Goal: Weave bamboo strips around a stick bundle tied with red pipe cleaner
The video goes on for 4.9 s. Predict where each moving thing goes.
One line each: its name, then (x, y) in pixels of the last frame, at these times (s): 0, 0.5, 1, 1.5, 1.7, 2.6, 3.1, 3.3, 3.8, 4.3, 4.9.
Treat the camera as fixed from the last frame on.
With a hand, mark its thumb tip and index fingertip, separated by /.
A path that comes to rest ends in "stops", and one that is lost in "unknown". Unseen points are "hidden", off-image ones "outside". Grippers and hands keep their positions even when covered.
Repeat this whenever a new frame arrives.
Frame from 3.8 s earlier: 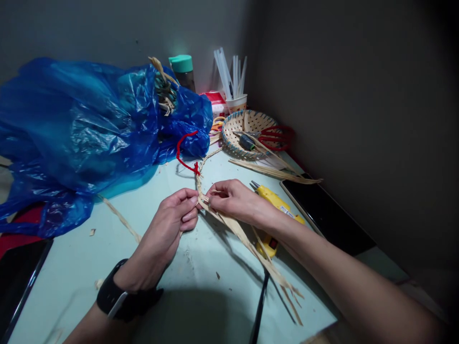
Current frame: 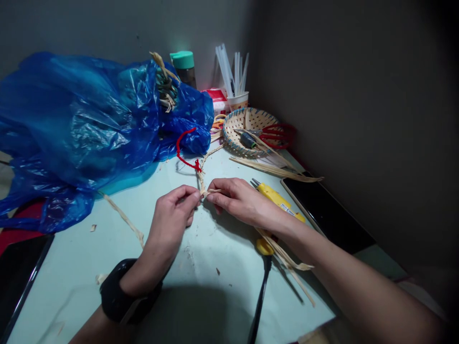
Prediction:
left hand: (203, 194)/(202, 200) (208, 198)/(207, 197) (205, 196)/(201, 203) (205, 195)/(202, 202) (207, 195)/(204, 202) (203, 194)/(206, 199) (209, 192)/(205, 199) (209, 191)/(203, 198) (207, 193)/(198, 201) (201, 192)/(200, 199) (215, 217)/(220, 218)
right hand: (210, 195)/(217, 207) (209, 193)/(213, 205) (207, 195)/(209, 203) (222, 178)/(218, 192) (217, 180)/(207, 189) (203, 195)/(208, 194) (199, 199)/(206, 200) (195, 199)/(204, 201) (199, 198)/(208, 202) (206, 192)/(215, 197) (207, 196)/(210, 199)

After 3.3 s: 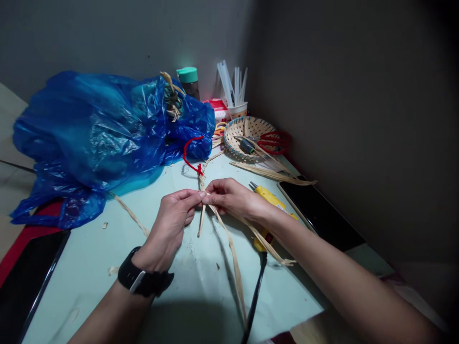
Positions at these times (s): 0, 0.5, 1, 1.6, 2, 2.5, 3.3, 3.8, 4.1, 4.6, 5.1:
left hand: (210, 193)/(205, 198) (209, 194)/(201, 201) (203, 193)/(202, 200) (215, 216)/(220, 218) (219, 210)/(219, 214) (216, 203)/(215, 204) (210, 196)/(208, 209) (209, 196)/(212, 199) (207, 199)/(212, 199) (207, 205)/(204, 197) (206, 207)/(206, 215)
right hand: (198, 199)/(206, 201) (202, 199)/(209, 202) (208, 193)/(216, 198) (209, 197)/(211, 200) (210, 198)/(212, 201) (210, 196)/(211, 204) (222, 205)/(219, 207) (205, 223)/(200, 219) (209, 195)/(207, 194) (206, 200)/(212, 211) (211, 200)/(212, 214)

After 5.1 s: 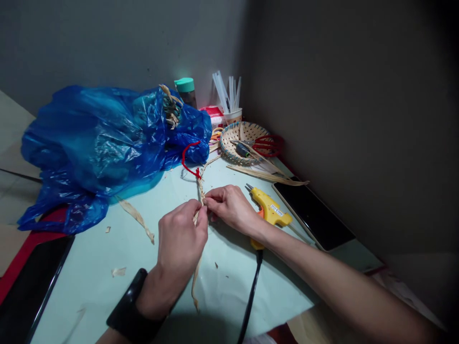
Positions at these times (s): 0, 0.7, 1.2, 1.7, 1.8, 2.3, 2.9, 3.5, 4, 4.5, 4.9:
left hand: (203, 208)/(204, 216) (207, 200)/(210, 200) (210, 203)/(207, 215) (209, 205)/(211, 208) (209, 205)/(210, 209) (210, 205)/(206, 202) (209, 210)/(208, 226) (217, 212)/(215, 225) (212, 207)/(212, 215) (210, 207)/(209, 222) (209, 207)/(206, 224)
right hand: (208, 201)/(210, 215) (207, 200)/(205, 212) (219, 205)/(221, 213) (206, 226)/(202, 223) (204, 217)/(203, 217) (206, 201)/(206, 210) (211, 205)/(210, 211) (210, 203)/(210, 207) (212, 208)/(210, 217) (216, 209)/(225, 217) (217, 222)/(216, 222)

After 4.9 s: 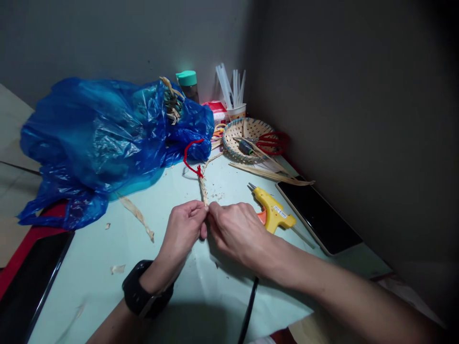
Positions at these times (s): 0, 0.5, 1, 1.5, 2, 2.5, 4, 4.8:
left hand: (210, 206)/(206, 224) (210, 205)/(211, 220) (212, 206)/(210, 221) (208, 210)/(208, 223) (209, 210)/(209, 214) (209, 211)/(207, 211) (203, 205)/(198, 216) (206, 205)/(202, 214)
right hand: (218, 222)/(217, 221) (221, 214)/(222, 218) (224, 206)/(227, 213) (219, 241)/(208, 234) (213, 228)/(209, 227) (206, 215)/(201, 221) (207, 208)/(214, 218) (205, 208)/(213, 219)

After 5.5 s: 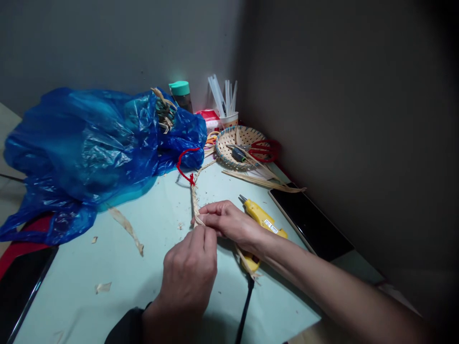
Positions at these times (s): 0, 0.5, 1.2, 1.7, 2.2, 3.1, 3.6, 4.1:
wide tapered straw strip: (265, 183) (265, 183) (265, 183) (265, 183) (250, 175) (243, 172) (254, 148) (246, 148)
left hand: (208, 237)/(213, 243) (201, 215)/(202, 216) (204, 217)/(199, 220) (204, 215)/(200, 219) (202, 216)/(202, 221) (204, 217)/(203, 222) (206, 219)/(203, 221) (207, 219)/(203, 220)
right hand: (197, 220)/(197, 228) (199, 214)/(197, 228) (207, 221)/(211, 233) (215, 207)/(223, 217) (248, 175)/(247, 180) (250, 151)/(251, 159) (244, 145)/(244, 149) (239, 147)/(247, 146)

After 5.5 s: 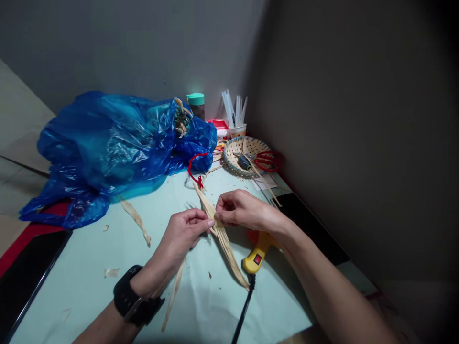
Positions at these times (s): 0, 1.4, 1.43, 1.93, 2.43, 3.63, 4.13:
wide tapered straw strip: (222, 234) (217, 241) (217, 241) (217, 248) (218, 248) (236, 252) (235, 254)
right hand: (220, 217)/(222, 219) (211, 224)/(216, 223) (211, 225)/(216, 224) (229, 197)/(234, 199) (279, 138)/(270, 138) (222, 226)/(233, 238) (221, 226)/(225, 237)

